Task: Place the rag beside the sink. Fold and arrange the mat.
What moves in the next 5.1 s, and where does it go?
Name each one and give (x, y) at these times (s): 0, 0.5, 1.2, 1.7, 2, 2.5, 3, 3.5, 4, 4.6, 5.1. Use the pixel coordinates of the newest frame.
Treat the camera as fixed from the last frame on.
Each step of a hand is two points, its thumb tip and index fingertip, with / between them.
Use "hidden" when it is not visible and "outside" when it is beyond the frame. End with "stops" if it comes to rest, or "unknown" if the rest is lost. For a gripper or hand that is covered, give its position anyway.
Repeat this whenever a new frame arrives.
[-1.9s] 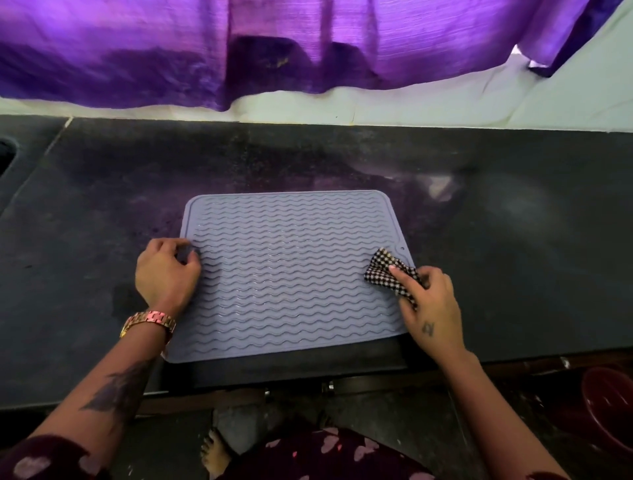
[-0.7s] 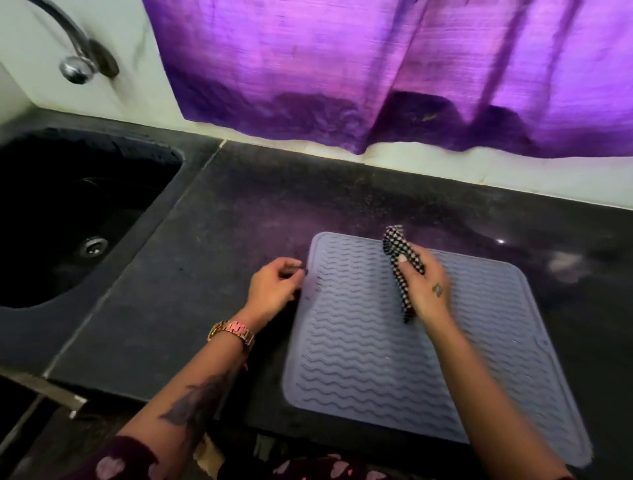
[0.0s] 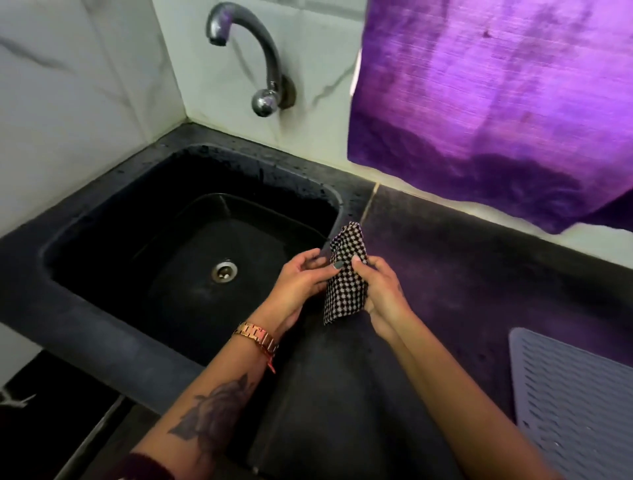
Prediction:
black-and-white checkered rag: (346, 273) (277, 254) (216, 216) (208, 161) (208, 147) (204, 143) (190, 128) stops
left hand: (335, 271)/(322, 253) (266, 249)/(259, 239) (167, 189)/(176, 186) (169, 145)/(162, 132) (176, 135)/(169, 122) (173, 127)/(165, 117) (163, 106)/(148, 95) (235, 124)/(219, 111) (404, 252)/(378, 220) (570, 391)/(542, 347) (602, 420)/(557, 378)
right hand: (350, 258)/(349, 261) (277, 230)/(278, 238) (187, 203)/(180, 188) (179, 150)/(193, 132) (188, 139)/(197, 124) (182, 130)/(202, 122) (183, 108)/(205, 106) (268, 128)/(288, 122) (452, 261)/(459, 246) (632, 424)/(632, 407) outside

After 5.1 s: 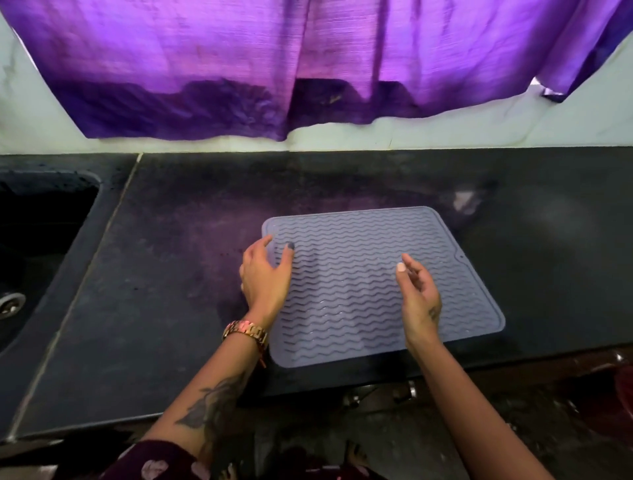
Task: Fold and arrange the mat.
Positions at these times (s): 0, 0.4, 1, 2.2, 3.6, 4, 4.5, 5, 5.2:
gray wavy silicone mat: (368, 280) (368, 280) (361, 280) (325, 283) (202, 274) (191, 288) (188, 288) (190, 280) (193, 277)
left hand: (289, 245)/(272, 235) (284, 265)/(252, 262) (276, 279)/(271, 280) (273, 260)/(268, 274) (144, 310)/(125, 311) (112, 321)/(74, 335) (48, 308)/(62, 288) (93, 272)/(101, 245) (108, 253)/(111, 239)
right hand: (396, 265)/(399, 257) (457, 263)/(478, 249) (420, 238)/(422, 233) (353, 238)/(370, 221) (232, 227)/(206, 211) (221, 242)/(215, 224) (290, 250)/(267, 237) (265, 238)/(251, 226) (260, 221)/(249, 215)

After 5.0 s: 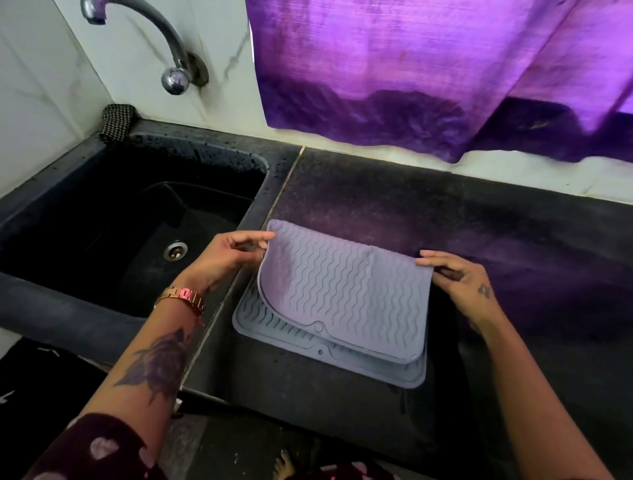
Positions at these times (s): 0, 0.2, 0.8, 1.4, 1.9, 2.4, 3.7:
gray wavy silicone mat: (341, 297) (344, 295) (349, 256) (345, 235) (344, 245) (341, 248) (332, 248)
left hand: (261, 260)/(272, 237) (276, 246)/(282, 233) (283, 168)/(281, 168) (292, 161)/(294, 158) (288, 174)/(288, 175) (290, 200)/(284, 202) (260, 259)/(250, 257)
right hand: (423, 274)/(417, 260) (422, 253)/(415, 245) (428, 220)/(426, 210) (415, 206)/(411, 201) (411, 210)/(409, 206) (404, 238)/(409, 243) (396, 303)/(406, 288)

